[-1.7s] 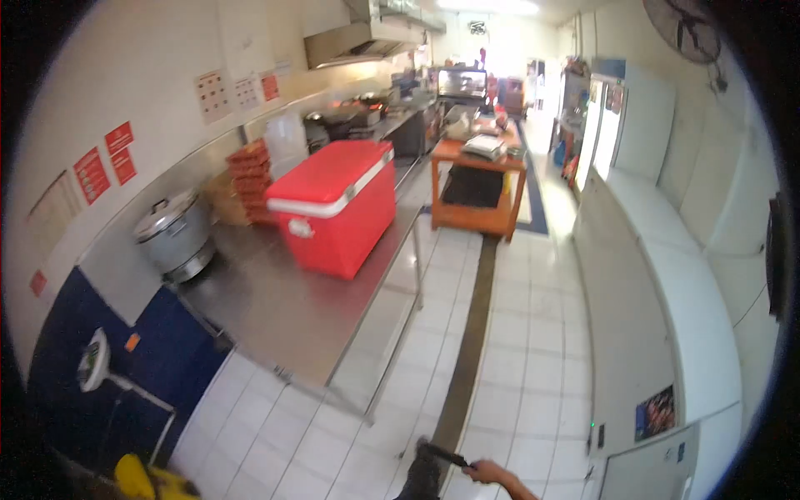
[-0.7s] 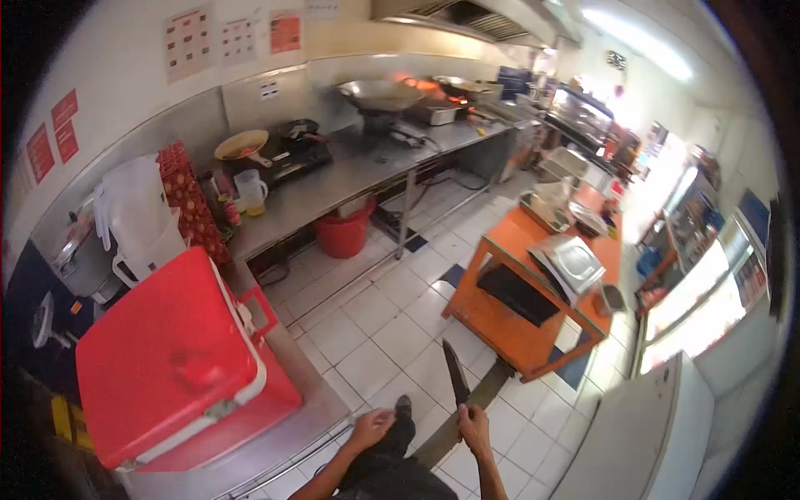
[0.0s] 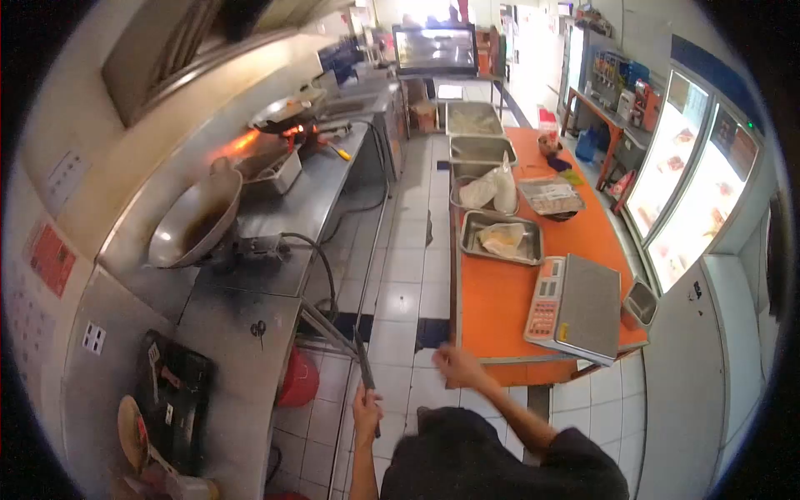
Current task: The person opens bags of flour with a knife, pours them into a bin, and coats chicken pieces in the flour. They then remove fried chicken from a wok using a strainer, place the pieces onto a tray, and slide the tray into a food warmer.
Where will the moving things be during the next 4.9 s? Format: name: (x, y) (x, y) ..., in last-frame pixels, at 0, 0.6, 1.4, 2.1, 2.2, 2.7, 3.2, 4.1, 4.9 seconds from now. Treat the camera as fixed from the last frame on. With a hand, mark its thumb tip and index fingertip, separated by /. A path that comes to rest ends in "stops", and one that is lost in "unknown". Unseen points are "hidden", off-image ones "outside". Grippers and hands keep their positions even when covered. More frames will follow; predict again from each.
black kitchen knife: (365, 369) (382, 232) (509, 180) (498, 186) (509, 186) (535, 171) (550, 181) stops
large bag of white flour: (480, 189) (455, 153) (482, 158) (480, 152) (484, 152) (483, 144) (485, 155) (463, 96) (452, 113)
left hand: (373, 388)/(369, 379) (363, 229)/(365, 220) (481, 152)/(490, 149) (473, 152)/(484, 148) (483, 153)/(492, 149) (524, 146)/(527, 143) (499, 119)/(506, 119) (453, 101)/(470, 117) (444, 116)/(445, 129)
right hand: (434, 356)/(437, 356) (470, 159)/(476, 165) (506, 159)/(508, 161) (502, 158)/(503, 159) (507, 159)/(508, 160) (500, 159)/(501, 160) (505, 170)/(507, 169) (483, 86)/(484, 91) (473, 121)/(475, 127)

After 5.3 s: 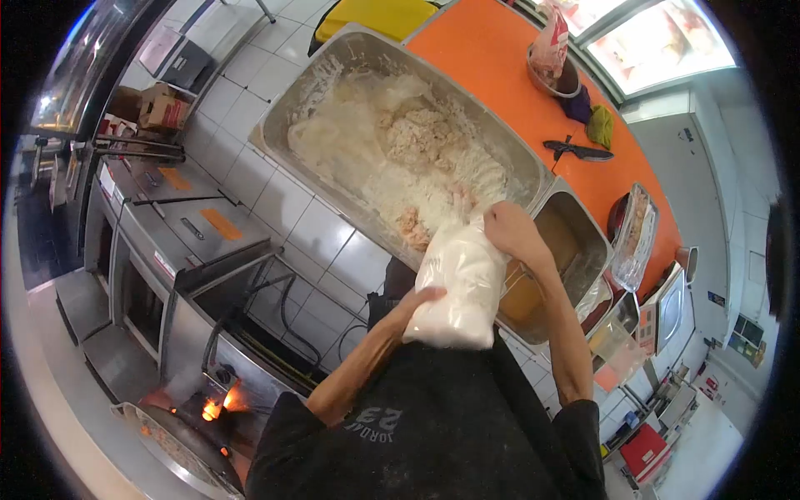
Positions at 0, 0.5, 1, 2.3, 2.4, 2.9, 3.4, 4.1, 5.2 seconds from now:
large bag of white flour: (459, 287) (452, 290) (463, 285) (625, 384) (621, 389) (610, 367) (634, 362) (575, 329) (571, 324)
small bag of white flour: (592, 300) (592, 300) (592, 300) (563, 308) (564, 309) (577, 328) (613, 324) (600, 300) (609, 289)
left hand: (441, 286)/(451, 293) (440, 292)/(444, 293) (459, 312)/(457, 291) (604, 300)/(608, 287) (605, 303)/(612, 287) (607, 334)/(599, 317) (644, 326)/(632, 314) (630, 295)/(616, 293) (616, 313)/(609, 312)
right hand: (483, 220)/(489, 225) (482, 216)/(486, 225) (512, 218)/(516, 231) (659, 405)/(654, 404) (656, 410)/(648, 412) (643, 391)/(636, 392) (659, 387)/(653, 389) (583, 351)/(586, 352) (655, 377)/(654, 377)

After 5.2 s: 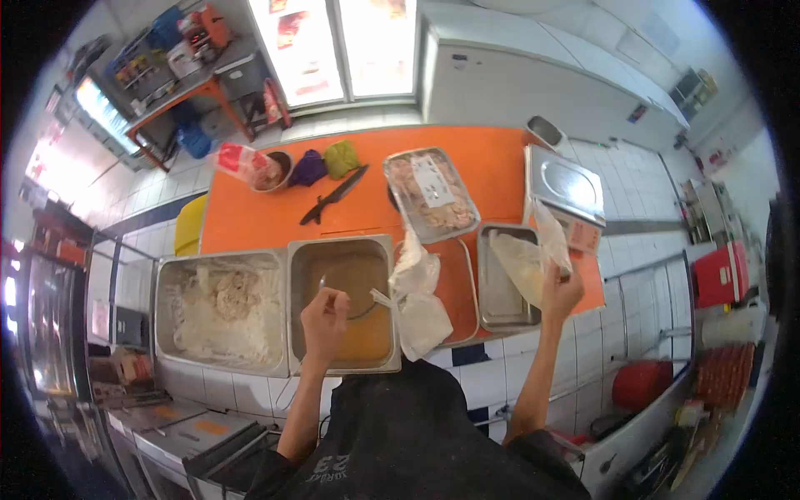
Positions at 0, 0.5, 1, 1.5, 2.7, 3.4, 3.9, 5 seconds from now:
clear bag of yellowish powder: (528, 262) (460, 269) (419, 285) (461, 295) stops
left hand: (339, 290)/(340, 295) (236, 323)/(239, 324) (181, 329)/(179, 330) (176, 339)/(176, 336) (165, 306)/(173, 293) unknown
right hand: (555, 260)/(560, 259) (433, 309)/(451, 286) (256, 292)/(263, 280) (180, 327)/(185, 327) (182, 317)/(179, 315) (200, 345)/(206, 330) (228, 354)/(232, 343) (203, 358)/(200, 357)

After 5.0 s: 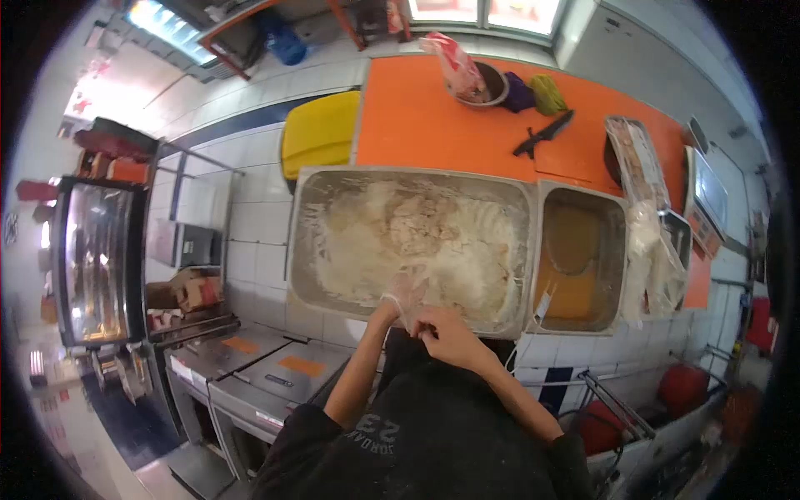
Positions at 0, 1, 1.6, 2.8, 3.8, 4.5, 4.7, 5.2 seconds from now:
handful of raw chicken pieces: hidden hidden hidden (483, 272) (486, 284) (469, 283) (479, 274) (480, 282)

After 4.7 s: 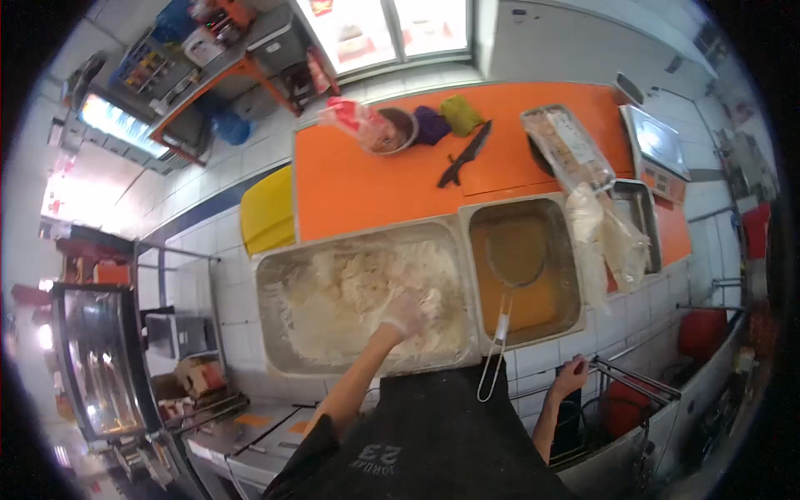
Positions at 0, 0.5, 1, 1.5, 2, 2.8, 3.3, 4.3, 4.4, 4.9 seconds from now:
plastic-wrapped tray of raw chicken: (568, 149) (568, 149) (564, 149) (532, 93) (472, 131) stops
dark round metal bowl: (539, 155) (539, 155) (539, 155) (539, 155) (539, 155) (562, 144) (574, 159) (528, 292) (540, 289) (548, 287)
pink plastic spoon: hidden hidden hidden (573, 150) (569, 150) (564, 151) (573, 172) (535, 333) (546, 330) (553, 332)
handful of raw chicken pieces: (428, 312) (429, 320) (423, 322) (426, 308) (431, 313) (432, 307) (427, 290) (396, 299) (399, 307) (404, 272)
left hand: (425, 317)/(421, 297) (439, 312)/(431, 294) (433, 321)/(404, 303) (445, 308)/(427, 288) (437, 315)/(418, 296) (436, 314)/(416, 289) (430, 297)/(426, 282) (406, 303)/(408, 292) (406, 312)/(403, 302) (422, 272)/(414, 262)
right hand: (577, 353)/(572, 354) (621, 143)/(620, 146) (590, 145)/(586, 147) (567, 95)/(562, 97) (506, 130)/(505, 136) (586, 158)/(586, 159) (619, 180)/(619, 175) (557, 320)/(564, 302) (566, 321)/(574, 304) (574, 326)/(581, 307)

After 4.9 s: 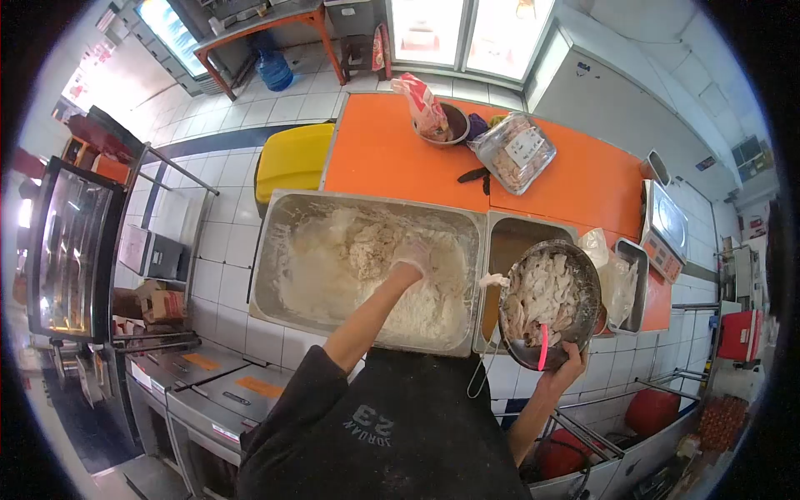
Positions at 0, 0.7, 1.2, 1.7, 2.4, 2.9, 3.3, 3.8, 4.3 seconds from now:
dark round metal bowl: (549, 305) (509, 287) (481, 281) (481, 282) (527, 301) (521, 300) (496, 290) (532, 290) (538, 292)
pink plastic spoon: (544, 345) (513, 328) (484, 320) (484, 318) (524, 342) (521, 339) (495, 328) (531, 330) (532, 331)
handful of raw chicken pieces: (418, 254) (413, 268) (411, 260) (445, 281) (519, 290) (514, 290) (496, 281) (528, 281) (529, 281)
left hand: (435, 258)/(429, 247) (426, 270)/(427, 266) (424, 264)/(433, 246) (445, 283)/(444, 272) (427, 280)/(427, 274) (451, 295)/(453, 286) (456, 263)/(456, 251) (422, 306)/(418, 300) (448, 323)/(453, 308)
right hand: (568, 341)/(576, 328) (542, 317)/(551, 299) (520, 306)/(529, 285) (519, 304)/(527, 281) (553, 337)/(567, 316) (547, 336)/(558, 317) (530, 316)/(543, 296) (552, 325)/(564, 309) (555, 331)/(567, 317)

